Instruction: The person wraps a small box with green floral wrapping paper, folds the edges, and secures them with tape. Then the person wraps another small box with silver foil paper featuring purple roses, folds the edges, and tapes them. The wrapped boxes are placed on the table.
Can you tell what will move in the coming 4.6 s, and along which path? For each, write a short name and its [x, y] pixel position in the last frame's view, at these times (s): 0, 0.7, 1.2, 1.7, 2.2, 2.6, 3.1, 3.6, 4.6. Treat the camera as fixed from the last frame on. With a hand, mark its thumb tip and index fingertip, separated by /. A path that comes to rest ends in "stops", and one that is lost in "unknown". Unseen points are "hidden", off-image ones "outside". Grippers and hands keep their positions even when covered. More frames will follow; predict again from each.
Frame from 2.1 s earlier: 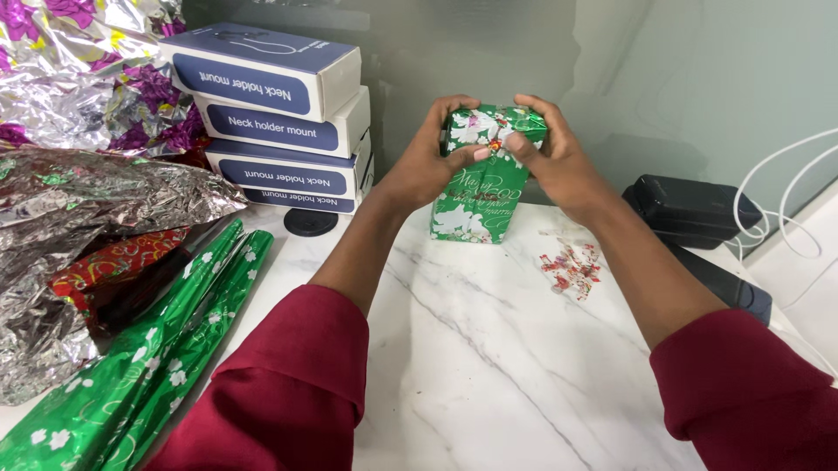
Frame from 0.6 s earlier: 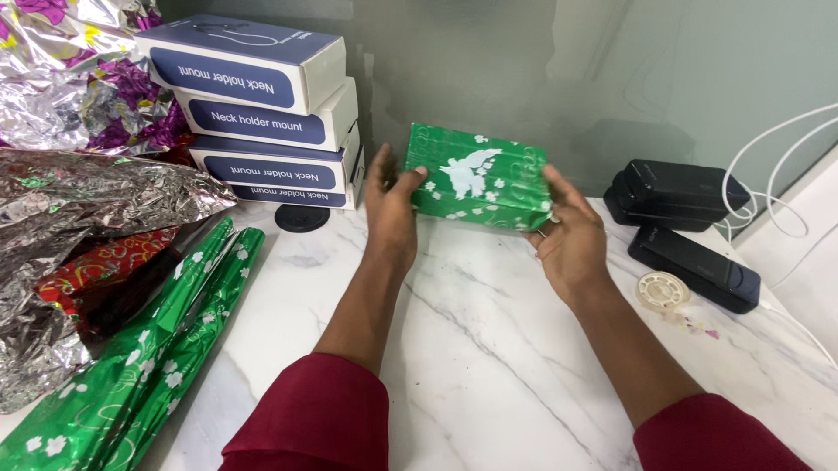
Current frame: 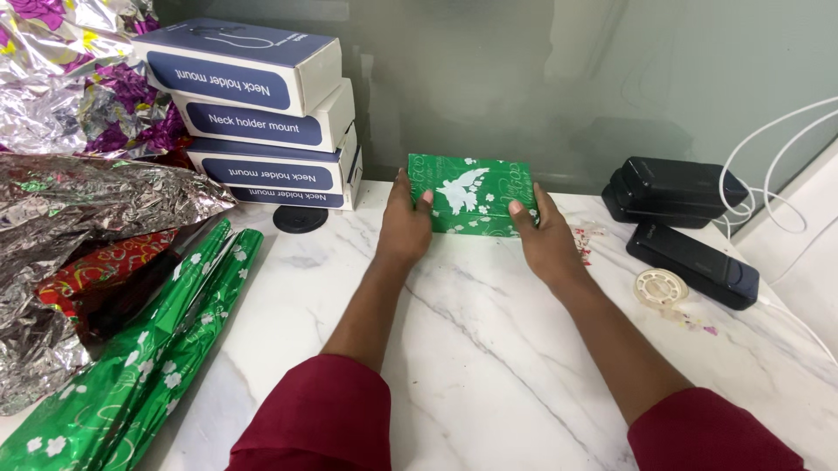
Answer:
box wrapped in green floral paper: [471, 195] [468, 190] [464, 203] [464, 191] [495, 182] [498, 199] [491, 227] [432, 230] [143, 328]
left hand: [431, 186]/[401, 160] [444, 215]/[450, 179] [431, 196]/[398, 168] [424, 183]/[380, 159] [449, 201]/[417, 158] [438, 186]/[417, 162] [431, 225]/[409, 213] [353, 242]/[349, 237] [334, 233]/[332, 220]
right hand: [510, 201]/[535, 182] [507, 215]/[506, 188] [510, 204]/[524, 195] [504, 199]/[531, 172] [521, 218]/[571, 169] [559, 216]/[556, 194] [577, 203]/[553, 218] [498, 218]/[491, 222] [444, 224]/[430, 220]

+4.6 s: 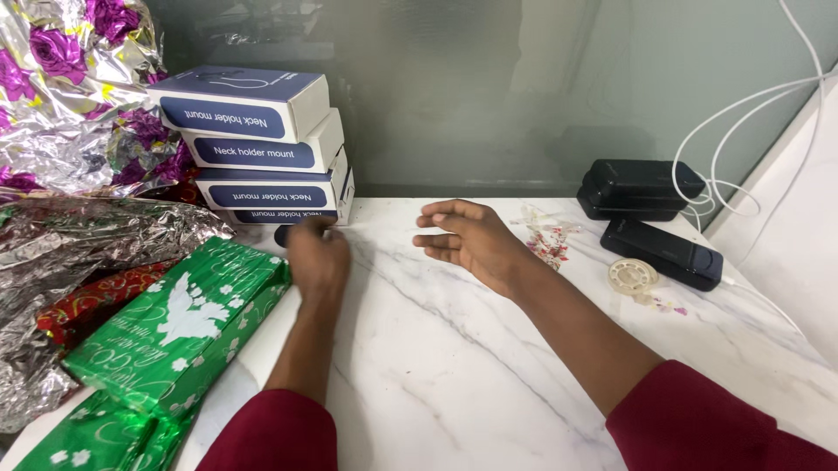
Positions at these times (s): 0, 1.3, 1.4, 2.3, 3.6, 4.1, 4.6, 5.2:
blue and white neck holder mount box: [241, 102] [437, 132] [451, 164] [447, 197] [435, 194] stops
silver foil sheet with purple roses: [89, 157] [89, 157] [89, 157] [89, 157] [89, 157] [37, 165] [369, 169] [395, 284]
left hand: [336, 235]/[334, 224] [404, 168]/[399, 156] [423, 182]/[410, 173] [437, 216]/[425, 201] [357, 217]/[352, 202] [365, 216]/[353, 202] [352, 201]/[376, 189] [318, 172]/[349, 170]
right hand: [434, 216]/[422, 214] [438, 194]/[499, 140] [466, 205]/[518, 158] [461, 227]/[476, 179] [170, 219]/[131, 210] [245, 139]/[231, 88] [574, 207]/[552, 203] [451, 179]/[440, 152]

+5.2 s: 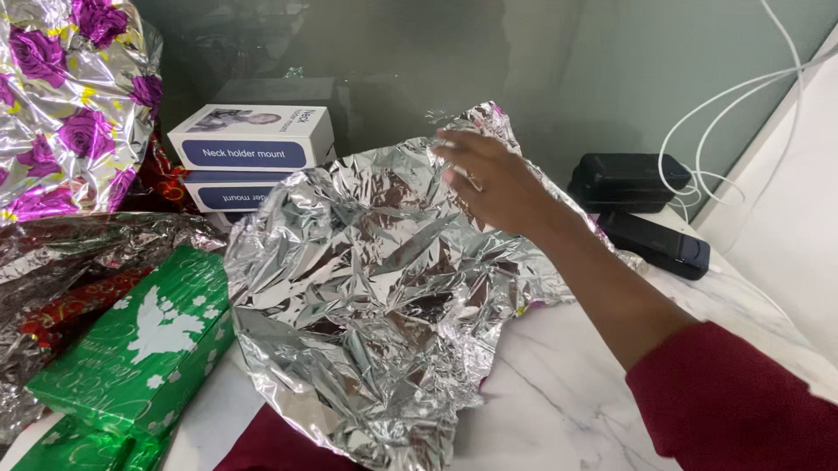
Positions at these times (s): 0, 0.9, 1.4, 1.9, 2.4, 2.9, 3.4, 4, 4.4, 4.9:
blue and white neck holder mount box: [431, 190] [431, 190] [431, 190] [439, 179] [441, 165] [495, 172] [476, 246] [457, 250] [467, 231] [458, 235]
silver foil sheet with purple roses: [393, 281] [442, 271] [440, 276] [451, 285] [462, 278] [456, 261] stops
left hand: [315, 171]/[345, 169] [497, 221]/[479, 199] [480, 281]/[462, 256] [477, 284]/[467, 236] [483, 277]/[468, 243] [456, 229]/[456, 207] [429, 233]/[418, 216] [450, 234]/[408, 209] [452, 224]/[429, 223] [451, 222]/[424, 209]
right hand: [447, 176]/[435, 149] [467, 246]/[479, 207] [502, 143]/[496, 138] [461, 202]/[466, 153] [468, 196]/[468, 128] [502, 212]/[525, 137] [497, 226]/[507, 225] [501, 248]/[493, 242] [500, 244]/[495, 235] [487, 230]/[486, 227]

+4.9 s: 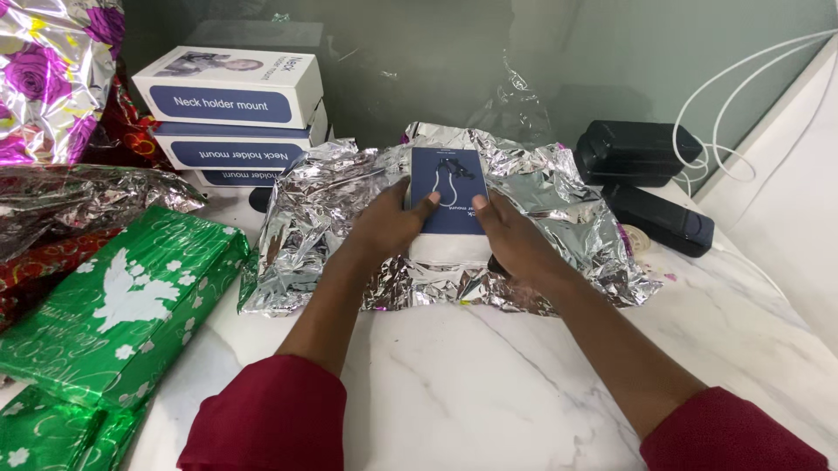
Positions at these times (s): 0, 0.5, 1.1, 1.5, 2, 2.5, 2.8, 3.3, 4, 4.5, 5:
blue and white neck holder mount box: [449, 201] [446, 195] [445, 203] [447, 199] [452, 200] [445, 204] [446, 203] [437, 201] [433, 198] [411, 157] [414, 179]
silver foil sheet with purple roses: [445, 229] [445, 229] [445, 229] [445, 229] [445, 229] [442, 228] [438, 224] [409, 220] [414, 222] [399, 220] [399, 220]
left hand: [440, 190]/[412, 176] [411, 183]/[399, 170] [421, 206]/[399, 177] [446, 261]/[424, 191] [444, 262]/[436, 191] [430, 206]/[429, 192] [429, 208]/[428, 192] [429, 210]/[426, 192] [427, 210]/[426, 192] [425, 210]/[424, 187] [428, 209]/[427, 182]
right hand: [479, 200]/[477, 196] [478, 200]/[481, 181] [451, 252]/[487, 186] [449, 259]/[476, 195] [453, 263]/[477, 191] [571, 195]/[606, 183] [567, 162]/[587, 135] [576, 128]/[575, 120] [508, 175]/[502, 167] [465, 155]/[461, 149] [451, 154]/[457, 136]

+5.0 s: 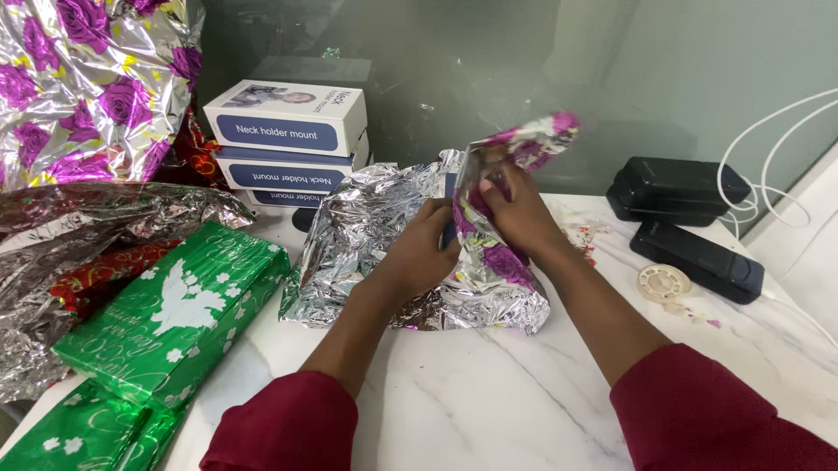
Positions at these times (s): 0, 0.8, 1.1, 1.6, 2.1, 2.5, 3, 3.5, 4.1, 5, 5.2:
blue and white neck holder mount box: [453, 212] [441, 213] [436, 213] [455, 223] [478, 222] [472, 214] [472, 213] [475, 219] [470, 223] [498, 221] [494, 219]
silver foil sheet with purple roses: [432, 246] [430, 247] [450, 289] [486, 273] [482, 266] [479, 255] [480, 259] [484, 265] [481, 265] [498, 263] [495, 261]
left hand: [461, 237]/[461, 211] [431, 212]/[427, 219] [464, 241]/[464, 245] [483, 219]/[493, 219] [444, 194]/[486, 146] [432, 194]/[444, 181] [402, 202]/[404, 185] [421, 177]/[407, 172] [393, 144]/[381, 124] [474, 225]/[487, 194] [472, 226]/[488, 189]
right hand: [485, 185]/[492, 167] [473, 192]/[493, 171] [471, 218]/[466, 189] [465, 205]/[455, 200] [502, 237]/[502, 191] [507, 220]/[505, 202] [528, 221]/[514, 205] [512, 236]/[497, 200] [514, 242]/[499, 204] [620, 210]/[603, 195] [640, 161]/[625, 158]

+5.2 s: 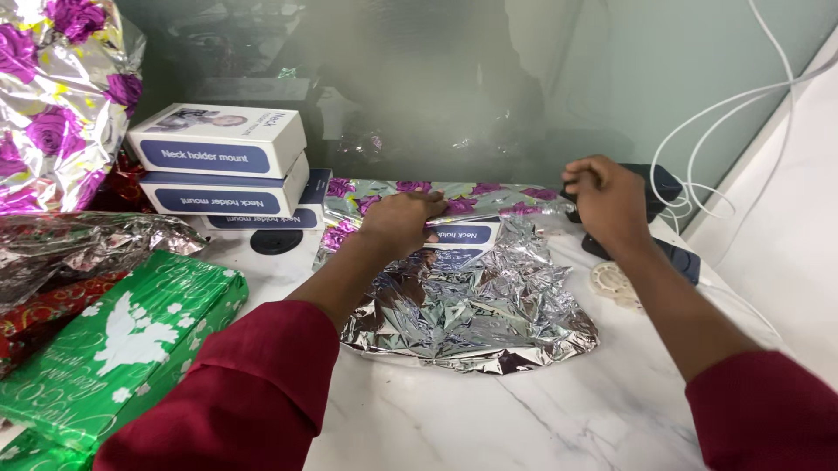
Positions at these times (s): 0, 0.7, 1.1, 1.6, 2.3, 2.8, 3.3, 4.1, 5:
blue and white neck holder mount box: [454, 232] [448, 233] [443, 236] [453, 237] [450, 245] [452, 248] [446, 248] hidden hidden
left hand: [434, 240]/[446, 203] [425, 234]/[442, 203] [415, 233]/[426, 221] [421, 234]/[441, 218] [408, 244]/[427, 226] [437, 224]/[435, 215] [441, 227]/[440, 215] [443, 224]/[443, 211] [433, 239]/[440, 212]
right hand: [581, 169]/[569, 166] [517, 171]/[523, 156] [472, 232]/[465, 219] [485, 233]/[478, 221] [484, 247]/[474, 234] [481, 256]/[472, 244] [471, 247]/[467, 243] [468, 238]/[465, 205] [466, 247]/[466, 206]

